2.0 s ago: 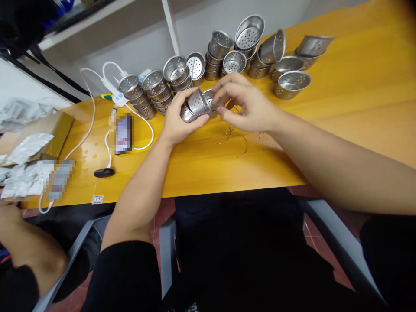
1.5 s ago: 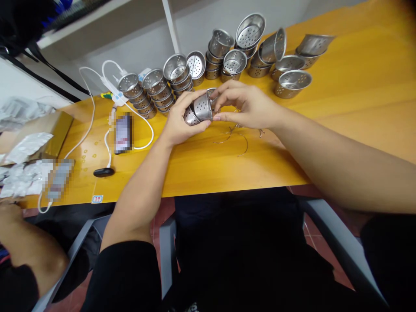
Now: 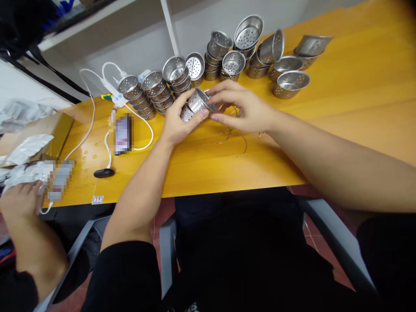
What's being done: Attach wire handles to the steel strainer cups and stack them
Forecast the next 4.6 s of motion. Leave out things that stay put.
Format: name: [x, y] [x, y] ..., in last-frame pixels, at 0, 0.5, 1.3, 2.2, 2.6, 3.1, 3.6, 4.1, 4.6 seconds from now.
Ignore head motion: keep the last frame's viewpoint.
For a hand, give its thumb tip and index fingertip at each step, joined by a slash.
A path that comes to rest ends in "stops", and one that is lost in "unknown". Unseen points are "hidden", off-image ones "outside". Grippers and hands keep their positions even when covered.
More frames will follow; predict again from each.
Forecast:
perforated steel strainer cup: [200, 101] [222, 74] [210, 91] [208, 86] stops
perforated steel strainer cup: [188, 113] [184, 113] [191, 118] [195, 111] [203, 114] [201, 116] [201, 113] [202, 115] [196, 107]
left hand: [206, 115]/[199, 92] [201, 110]/[189, 91] [209, 119]/[201, 104] [207, 125]/[193, 94] [213, 132]/[205, 101] [212, 132]/[208, 102] [214, 130]/[207, 98] [214, 131]/[210, 100] [208, 120]/[197, 98]
right hand: [210, 124]/[206, 111] [219, 95]/[219, 93] [208, 109]/[212, 107] [209, 124]/[207, 120] [211, 121]/[199, 113] [208, 132]/[207, 128] [203, 127]/[203, 117] [204, 127]/[210, 121] [217, 119]/[227, 109]

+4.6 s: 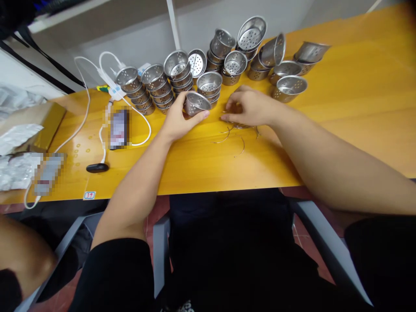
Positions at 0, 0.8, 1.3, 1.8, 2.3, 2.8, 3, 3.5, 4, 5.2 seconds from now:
perforated steel strainer cup: [209, 84] [203, 92] [203, 105] hidden hidden hidden hidden hidden hidden hidden
perforated steel strainer cup: [196, 104] [184, 88] [197, 89] [201, 94] [201, 97] [202, 86] [208, 78] stops
stack of steel strainer cups: [211, 98] [202, 107] [200, 118] [202, 118] [202, 117] [204, 106] [209, 93] stops
perforated steel strainer cup: [290, 88] [290, 88] [290, 88] [290, 88] [290, 88] [284, 87] [283, 86] [273, 68] [205, 105] [206, 104]
left hand: [207, 118]/[197, 96] [180, 95]/[184, 80] [198, 105]/[191, 80] [202, 113]/[196, 91] [201, 115]/[196, 93] [200, 107]/[190, 102] [202, 111]/[194, 106] [203, 120]/[204, 113] [213, 124]/[205, 91] [207, 129]/[200, 91]
right hand: [216, 119]/[226, 109] [206, 114]/[204, 81] [207, 120]/[199, 90] [207, 111]/[201, 82] [207, 112]/[198, 94] [254, 87]/[259, 84] [271, 99]/[285, 94] [260, 87]/[267, 84] [210, 123]/[206, 120] [205, 129]/[200, 85]

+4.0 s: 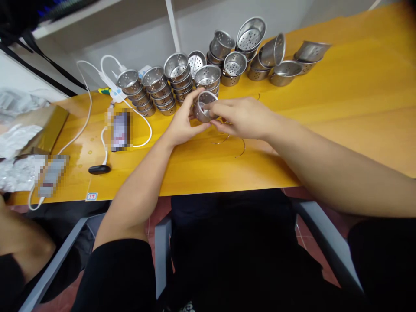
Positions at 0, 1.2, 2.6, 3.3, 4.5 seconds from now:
perforated steel strainer cup: [205, 106] [207, 105] [206, 69] [201, 68] [201, 68]
left hand: [214, 125]/[206, 92] [208, 130]/[201, 92] [207, 127]/[207, 108] [207, 129]/[207, 111] [210, 132]/[209, 124]
right hand: [211, 123]/[207, 120] [206, 130]/[200, 87] [203, 84]/[206, 70] [231, 6]/[223, 47] [178, 64]/[187, 49]

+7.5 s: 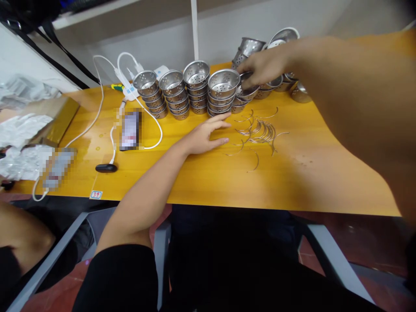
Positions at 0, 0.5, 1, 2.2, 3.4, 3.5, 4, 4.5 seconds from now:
perforated steel strainer cup: hidden [262, 96] [233, 117] [215, 110] [209, 105] [210, 106] [209, 101] [213, 103]
perforated steel strainer cup: hidden [251, 108] [224, 124] [219, 132] stops
perforated steel strainer cup: hidden [245, 115] [220, 129] [220, 144] stops
left hand: [227, 142]/[233, 128] [223, 137]/[224, 122] [234, 139]/[231, 105] [221, 127]/[217, 90] [215, 115]/[210, 98] [215, 114]/[212, 100] [211, 112]/[207, 93] [214, 118]/[210, 91]

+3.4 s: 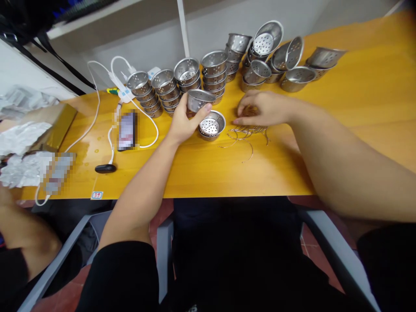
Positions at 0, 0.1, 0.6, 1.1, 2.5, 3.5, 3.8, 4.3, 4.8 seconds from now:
perforated steel strainer cup: [200, 101] [201, 101] [201, 97] [205, 98] hidden hidden [231, 107] stops
perforated steel strainer cup: [211, 124] [211, 124] [211, 124] [211, 124] [210, 112] [211, 109] [203, 107] [206, 107] [208, 102]
left hand: [208, 110]/[203, 95] [207, 109]/[204, 97] [204, 108]/[200, 90] [207, 113]/[202, 88] [216, 132]/[214, 97] [216, 128]/[214, 95] [213, 121]/[204, 94] stops
right hand: [229, 121]/[239, 118] [231, 123]/[240, 120] [241, 118]/[237, 123] [231, 107]/[224, 98] [209, 126]/[206, 121] [206, 126]/[216, 118] [224, 115]/[231, 110] [242, 114]/[249, 105] [229, 115]/[223, 96]

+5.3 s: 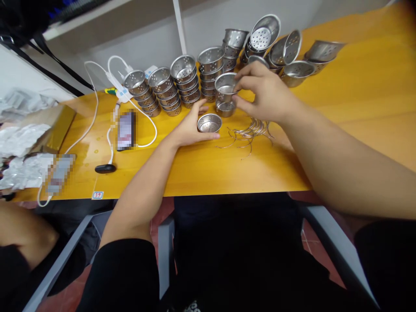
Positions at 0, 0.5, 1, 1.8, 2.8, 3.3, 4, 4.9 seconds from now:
perforated steel strainer cup: [226, 86] [227, 97] stops
perforated steel strainer cup: [209, 125] [206, 118] [208, 113] [204, 113] [207, 109] [200, 102] [209, 97] [229, 88]
left hand: [215, 137]/[208, 100] [212, 133]/[206, 99] [212, 130]/[207, 96] [209, 130]/[209, 101] [215, 125]/[211, 97] [208, 120]/[200, 90] [207, 116]/[206, 85] [210, 121]/[209, 104]
right hand: [223, 103]/[220, 99] [221, 116]/[228, 111] [218, 117]/[209, 114] [210, 134]/[210, 126] [208, 122]/[212, 115] [214, 121]/[209, 94] [215, 114]/[207, 104] [222, 101]/[219, 101]

